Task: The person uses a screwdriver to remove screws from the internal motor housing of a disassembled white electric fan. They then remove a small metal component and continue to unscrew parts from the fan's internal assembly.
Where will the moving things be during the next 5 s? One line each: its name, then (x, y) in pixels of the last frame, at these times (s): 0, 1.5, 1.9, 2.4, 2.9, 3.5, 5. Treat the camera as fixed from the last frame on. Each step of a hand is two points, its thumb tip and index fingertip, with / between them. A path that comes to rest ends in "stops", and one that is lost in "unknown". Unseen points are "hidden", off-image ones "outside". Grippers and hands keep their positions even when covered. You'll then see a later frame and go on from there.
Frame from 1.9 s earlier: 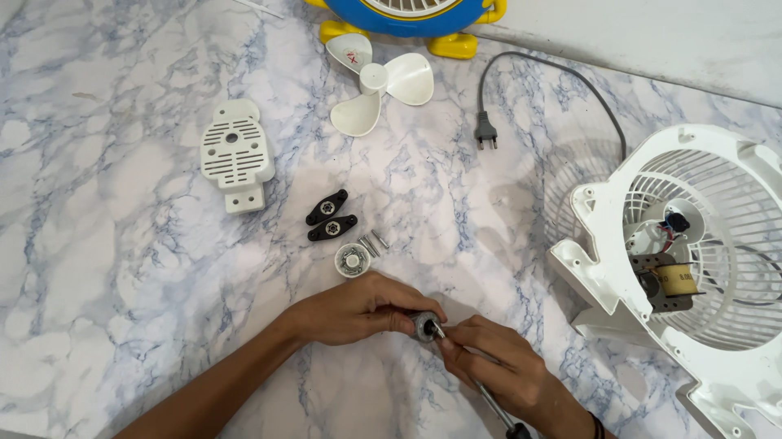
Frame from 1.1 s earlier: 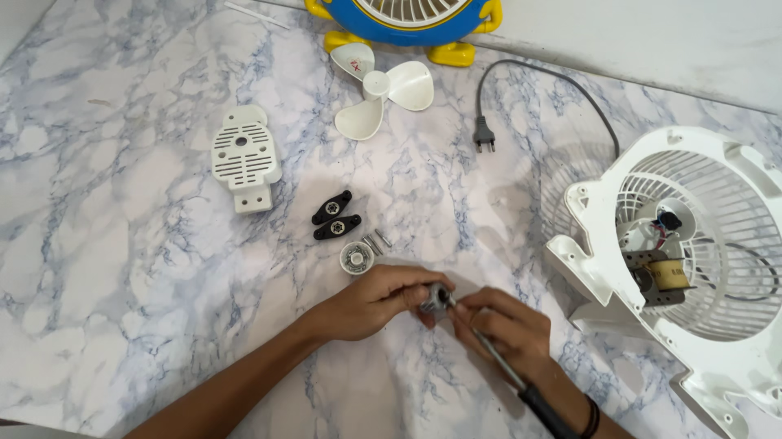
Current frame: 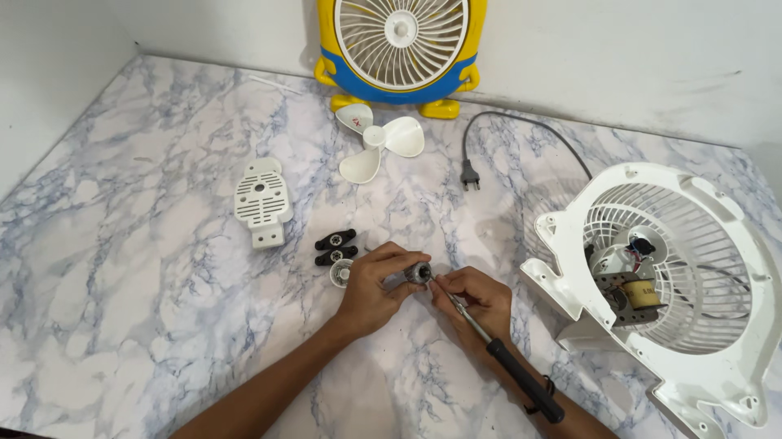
small cylindrical metal motor rotor: (419, 273) (418, 300) (414, 308) (410, 303) (420, 308) (418, 301) (411, 299)
black-handled screwdriver: (494, 345) (481, 384) (493, 381) (494, 384) (536, 353) (535, 356) (478, 381)
left hand: (421, 287)/(429, 256) (425, 316)/(426, 284) (410, 324)/(424, 297) (410, 319)/(423, 296) (423, 325)/(424, 297) (417, 320)/(417, 293) (416, 312)/(408, 293)
right hand: (435, 287)/(438, 288) (429, 317)/(438, 317) (427, 324)/(434, 324) (444, 312)/(451, 315) (482, 294)/(457, 287) (474, 303)/(477, 293) (426, 323)/(447, 333)

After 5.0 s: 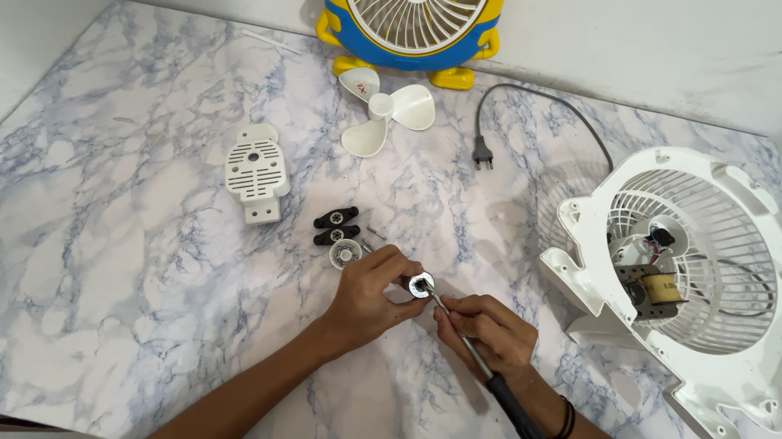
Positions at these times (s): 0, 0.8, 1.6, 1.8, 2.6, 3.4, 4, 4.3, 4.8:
black-handled screwdriver: (490, 376) (485, 387) (485, 385) (483, 387) (489, 387) (496, 369) (499, 370) (497, 365) (504, 365)
left hand: (425, 298)/(417, 277) (415, 312)/(425, 287) (414, 305)/(431, 273) (417, 309)/(434, 275) (408, 313)/(427, 278) stops

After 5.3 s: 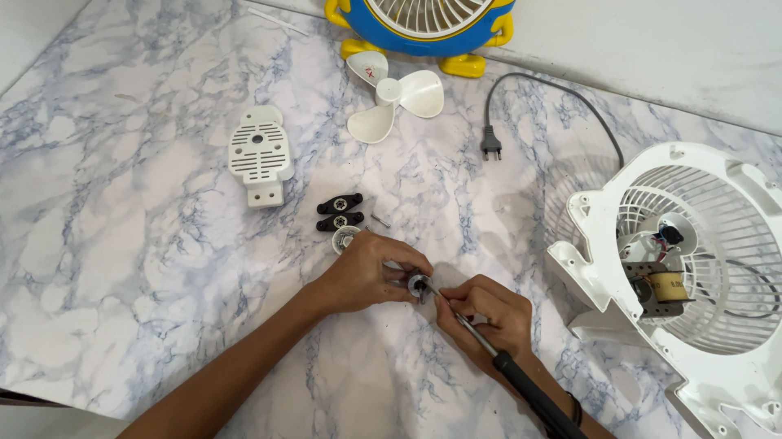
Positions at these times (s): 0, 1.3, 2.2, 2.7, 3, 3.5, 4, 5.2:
black-handled screwdriver: (499, 357) (512, 353) (516, 351) (514, 352) stops

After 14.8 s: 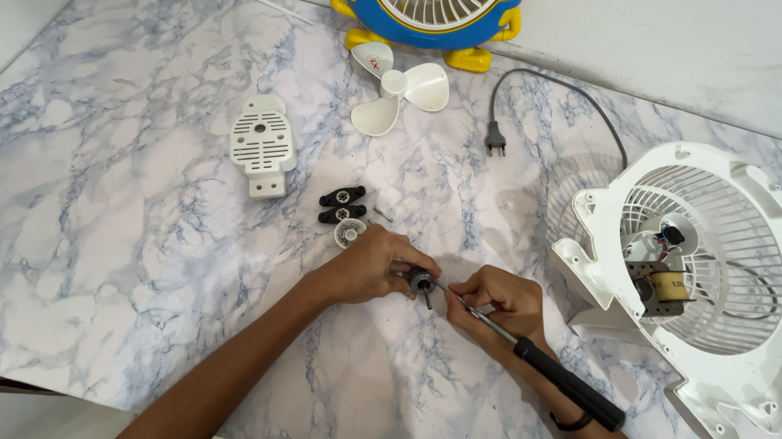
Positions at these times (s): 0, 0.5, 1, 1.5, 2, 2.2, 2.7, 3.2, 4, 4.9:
black-handled screwdriver: (520, 345) (516, 351) (511, 352) (508, 355) (512, 354) (512, 356) (511, 356) (530, 355) (507, 362) (506, 336)
right hand: (447, 298)/(477, 312) (444, 299)/(473, 314) (443, 298)/(471, 313) (441, 297)/(471, 314) (443, 298)/(476, 315) (441, 299)/(474, 316) (441, 298)/(472, 315) (458, 297)/(487, 315) (442, 299)/(470, 317) (459, 275)/(463, 276)

